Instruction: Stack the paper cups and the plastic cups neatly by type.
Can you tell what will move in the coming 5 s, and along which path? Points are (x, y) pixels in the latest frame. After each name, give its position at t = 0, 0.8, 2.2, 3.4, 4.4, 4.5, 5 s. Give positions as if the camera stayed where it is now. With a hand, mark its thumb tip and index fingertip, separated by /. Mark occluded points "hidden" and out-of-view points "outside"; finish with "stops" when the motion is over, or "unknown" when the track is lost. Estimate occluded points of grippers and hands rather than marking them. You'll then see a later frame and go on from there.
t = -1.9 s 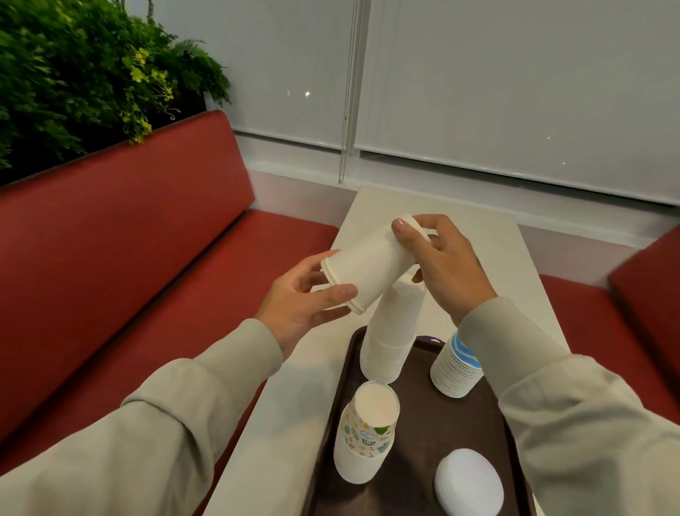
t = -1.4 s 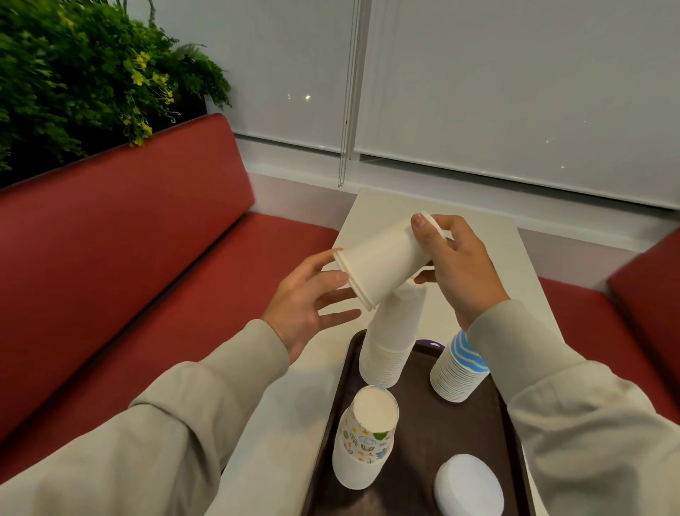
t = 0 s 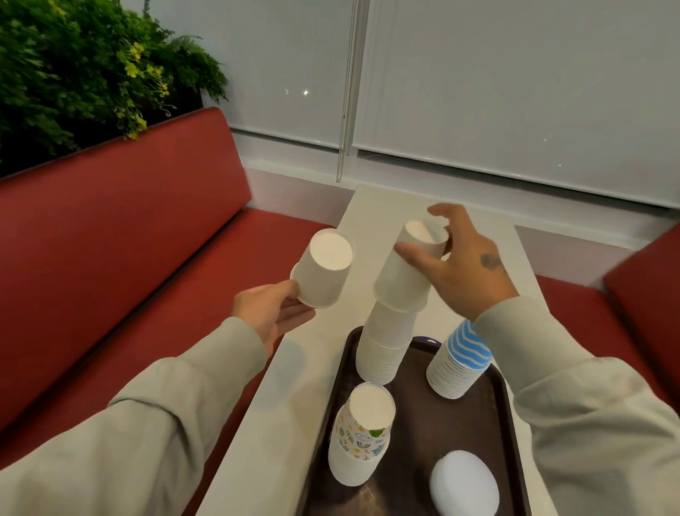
white paper cup: (410, 266) (399, 308) hidden hidden hidden hidden hidden
white paper cup: (322, 268) (380, 236) (397, 305) stops
left hand: (301, 296)/(301, 294) (342, 268)/(346, 265) (364, 322)/(374, 307) outside outside outside outside
right hand: (401, 240)/(426, 211) (376, 235)/(398, 188) (383, 314)/(414, 278) outside outside outside outside

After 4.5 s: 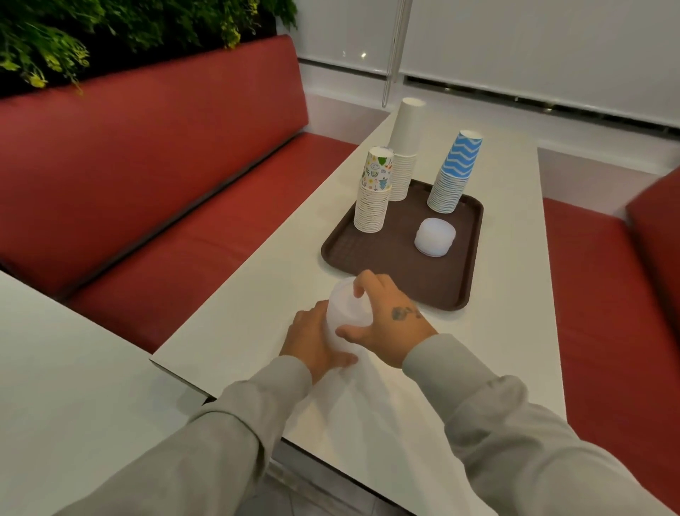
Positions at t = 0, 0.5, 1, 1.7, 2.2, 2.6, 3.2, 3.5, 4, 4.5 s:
stack of translucent plastic lids: (347, 316) (355, 296) (347, 236) (375, 213) (375, 215) (373, 215) (382, 222) (383, 223) (401, 223) (398, 226)
translucent plastic lid: hidden hidden hidden (384, 190) (436, 179) (435, 211) (437, 221) (436, 221) hidden hidden
translucent plastic lid: hidden hidden hidden hidden hidden hidden hidden hidden (408, 208) (422, 196)
left hand: (360, 357)/(338, 312) (358, 341)/(346, 288) (369, 267)/(349, 224) (403, 221)/(383, 187) (398, 217)/(373, 188) (389, 218)/(370, 189) (401, 225)/(380, 197) (400, 226)/(379, 198) (422, 226)/(402, 198) (417, 230)/(397, 202)
right hand: (336, 328)/(355, 298) (343, 305)/(364, 275) (336, 228)/(358, 214) (381, 191)/(397, 189) (428, 183)/(442, 184) (424, 220)/(439, 210) (425, 228)/(440, 219) (422, 228)/(440, 219) (401, 204)/(413, 198) (419, 196)/(428, 194)

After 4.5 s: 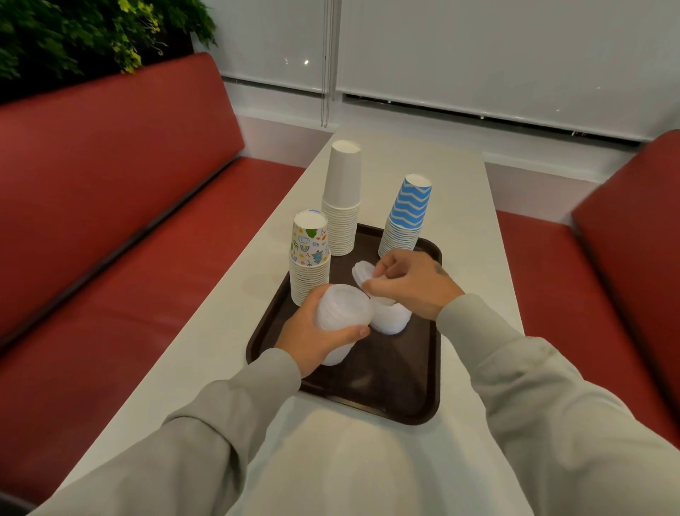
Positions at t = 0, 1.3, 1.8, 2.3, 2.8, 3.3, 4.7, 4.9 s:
translucent plastic lid: (368, 278) (386, 300) hidden hidden hidden hidden hidden hidden
translucent plastic lid: hidden (345, 302) (358, 285) (391, 286) (391, 289) hidden hidden hidden
translucent plastic lid: hidden hidden hidden hidden hidden (346, 296) (393, 283) (392, 283)
left hand: (366, 326)/(337, 284) (366, 322)/(342, 283) (367, 327)/(343, 281) (357, 326)/(330, 279) (360, 326)/(332, 278) (373, 320)/(349, 272) (360, 321)/(331, 280) (367, 317)/(341, 275)
right hand: (364, 283)/(375, 276) (335, 307)/(353, 289) (343, 297)/(357, 281) (378, 302)/(394, 280) (374, 301)/(394, 281) (328, 310)/(347, 286) (374, 282)/(396, 269) (349, 276)/(367, 265)

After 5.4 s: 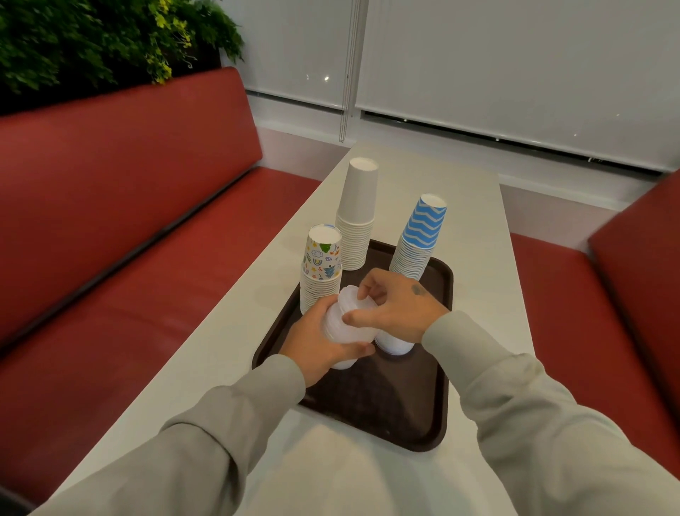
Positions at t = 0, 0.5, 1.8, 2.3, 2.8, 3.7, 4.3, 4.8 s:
translucent plastic lid: (357, 303) (411, 283) hidden hidden hidden hidden hidden hidden
translucent plastic lid: hidden (346, 323) (346, 309) (406, 271) (406, 290) hidden hidden hidden
translucent plastic lid: hidden hidden hidden (341, 316) (339, 317) (344, 315) (412, 264) (408, 287)
left hand: (374, 343)/(351, 296) (368, 342)/(342, 298) (369, 337)/(345, 290) (362, 342)/(333, 295) (359, 343)/(331, 299) (366, 346)/(346, 295) (366, 343)/(339, 296) (359, 345)/(331, 297)
right hand: (342, 318)/(358, 298) (396, 297)/(413, 279) (337, 321)/(349, 300) (392, 285)/(408, 267) (392, 302)/(409, 285) (330, 332)/(345, 306) (403, 278)/(417, 258) (394, 298)/(412, 281)

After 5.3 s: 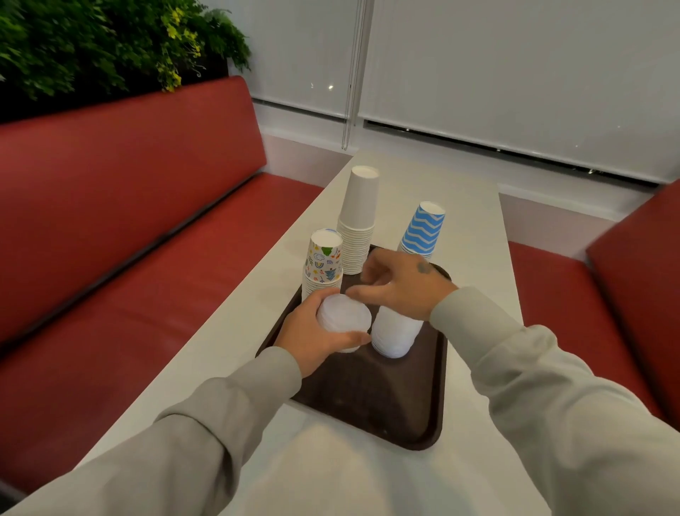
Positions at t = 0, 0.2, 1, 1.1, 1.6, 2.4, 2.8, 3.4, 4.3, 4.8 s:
translucent plastic lid: (345, 313) (344, 307) (413, 270) (411, 275) (405, 286) hidden hidden hidden hidden hidden
translucent plastic lid: hidden hidden (341, 311) (342, 312) (341, 312) (342, 309) (355, 284) (413, 272) hidden hidden
right hand: (346, 290)/(365, 280) (329, 323)/(344, 298) (401, 284)/(416, 264) (401, 289)/(415, 269) (390, 299)/(407, 280) (331, 325)/(343, 299) (349, 298)/(359, 275) (402, 282)/(419, 264) (353, 283)/(366, 264) (330, 325)/(339, 296)

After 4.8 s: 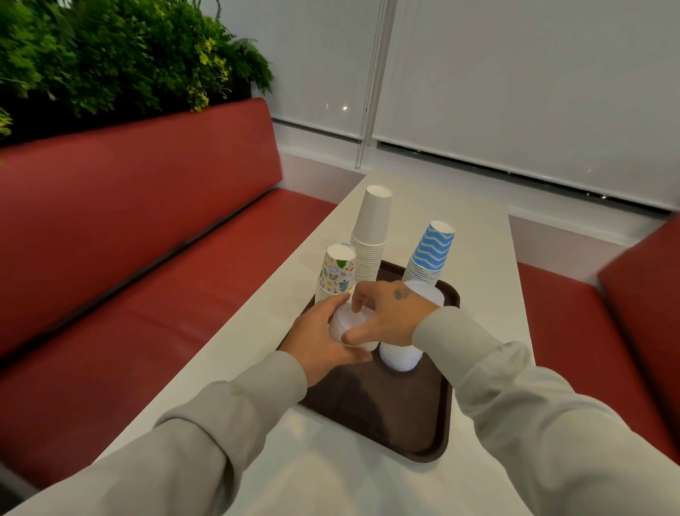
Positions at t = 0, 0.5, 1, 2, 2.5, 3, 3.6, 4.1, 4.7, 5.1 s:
stack of translucent plastic lids: (351, 327) (352, 327) (352, 327) (351, 323) (350, 322) (349, 321) (359, 315) (354, 308) (432, 268) (426, 282)
translucent plastic lid: (354, 320) (406, 263) (423, 284) (418, 288) (419, 290) (420, 291) hidden hidden hidden hidden
left hand: (374, 350)/(351, 292) (371, 343)/(345, 289) (372, 342)/(346, 291) (370, 339)/(344, 287) (368, 338)/(344, 285) (368, 337)/(343, 284) (380, 333)/(354, 275) (384, 333)/(364, 270) (405, 340)/(381, 287) (407, 364)/(384, 313)
right hand: (343, 334)/(352, 306) (393, 275)/(408, 258) (406, 294)/(425, 276) (392, 295)/(419, 272) (401, 306)/(402, 276) (405, 311)/(401, 281) (363, 276)/(383, 268) (350, 321)/(360, 297) (421, 277)/(437, 261) (415, 292)/(428, 274)

